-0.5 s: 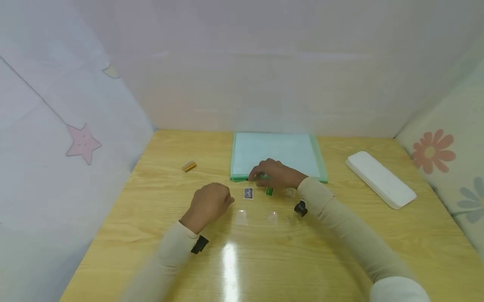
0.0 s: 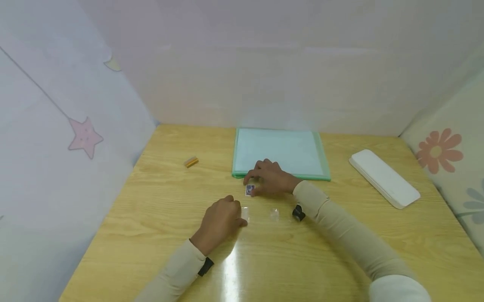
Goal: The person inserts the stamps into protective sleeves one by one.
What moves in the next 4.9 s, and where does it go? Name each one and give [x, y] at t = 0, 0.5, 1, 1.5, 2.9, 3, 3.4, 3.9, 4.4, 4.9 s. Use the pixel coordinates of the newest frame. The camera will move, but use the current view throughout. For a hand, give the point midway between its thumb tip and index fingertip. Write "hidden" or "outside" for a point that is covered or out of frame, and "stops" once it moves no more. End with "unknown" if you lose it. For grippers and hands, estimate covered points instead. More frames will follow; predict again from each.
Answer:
purple postage stamp: [250, 190] [250, 190] [252, 189] [255, 170] [243, 169] [243, 169] [240, 168] [240, 172] stops
clear stamp sleeve: [244, 214] [243, 213] hidden hidden [234, 177] [234, 177] [235, 174] stops
left hand: [236, 223] [238, 212] [233, 188] [236, 188] [227, 178] [226, 178] [228, 179] [231, 180] [232, 180] [234, 182]
right hand: [242, 191] [242, 190] [243, 190] [248, 171] [242, 166] [242, 166] [239, 165] [238, 171] [240, 169] [237, 174]

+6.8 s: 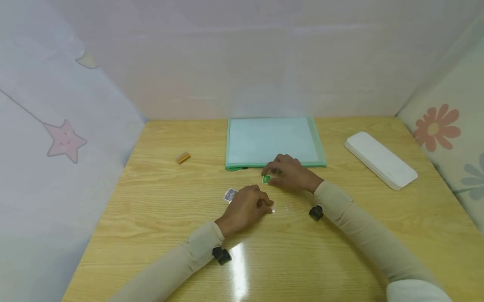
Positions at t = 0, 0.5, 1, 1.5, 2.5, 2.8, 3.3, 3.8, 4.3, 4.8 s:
green postage stamp: [266, 180] [267, 178] [267, 180] [266, 166] [258, 173] [257, 173] [258, 172] [257, 172] [258, 168] [257, 167]
clear stamp sleeve: [271, 208] [263, 194] [260, 183] [256, 174] [256, 176] [256, 176] [256, 175] [256, 175] [254, 171] [254, 169]
left hand: [267, 208] [263, 197] [256, 183] [252, 176] [252, 181] [252, 181] [252, 182] [251, 182] [251, 179] [251, 176]
right hand: [259, 179] [260, 178] [262, 175] [263, 163] [255, 171] [254, 172] [256, 169] [255, 170] [256, 167] [255, 165]

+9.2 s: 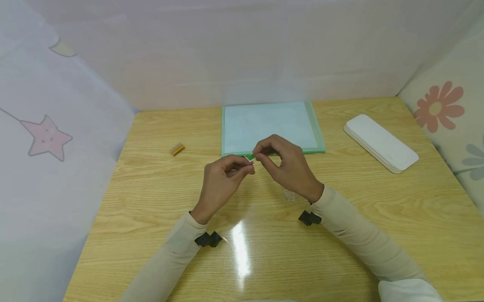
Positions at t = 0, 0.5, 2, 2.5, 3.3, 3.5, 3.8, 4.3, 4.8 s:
green postage stamp: [250, 157] [251, 157] [251, 157] [248, 159] [250, 162] [257, 167] [261, 177] stops
clear stamp sleeve: [249, 160] [250, 160] [249, 160] [248, 160] [250, 163] [257, 168] [261, 177] [260, 181] [260, 181]
left hand: [246, 167] [246, 168] [245, 166] [244, 167] [248, 168] [244, 166] [241, 173] [244, 178] [279, 205]
right hand: [249, 155] [251, 156] [249, 157] [247, 160] [249, 162] [253, 162] [255, 171] [265, 161] [279, 166]

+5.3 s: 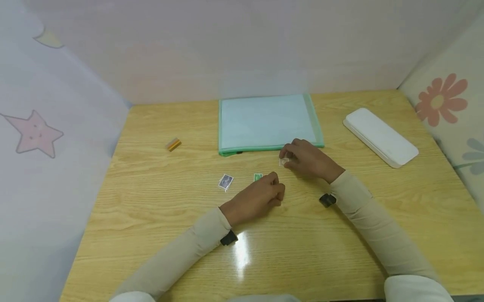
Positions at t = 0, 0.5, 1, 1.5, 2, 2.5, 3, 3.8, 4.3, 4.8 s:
orange postage stamp: [284, 161] [284, 161] [284, 162] [280, 158] [277, 136] [271, 140] [267, 147] [269, 150] stops
clear stamp sleeve: [283, 197] [278, 199] [279, 185] [280, 172] [268, 160] [262, 153] stops
left hand: [274, 202] [272, 199] [278, 189] [273, 173] [262, 161] [256, 157] stops
right hand: [277, 162] [277, 162] [277, 163] [272, 159] [269, 137] [265, 139] [259, 143] [261, 151] [263, 152] [263, 155]

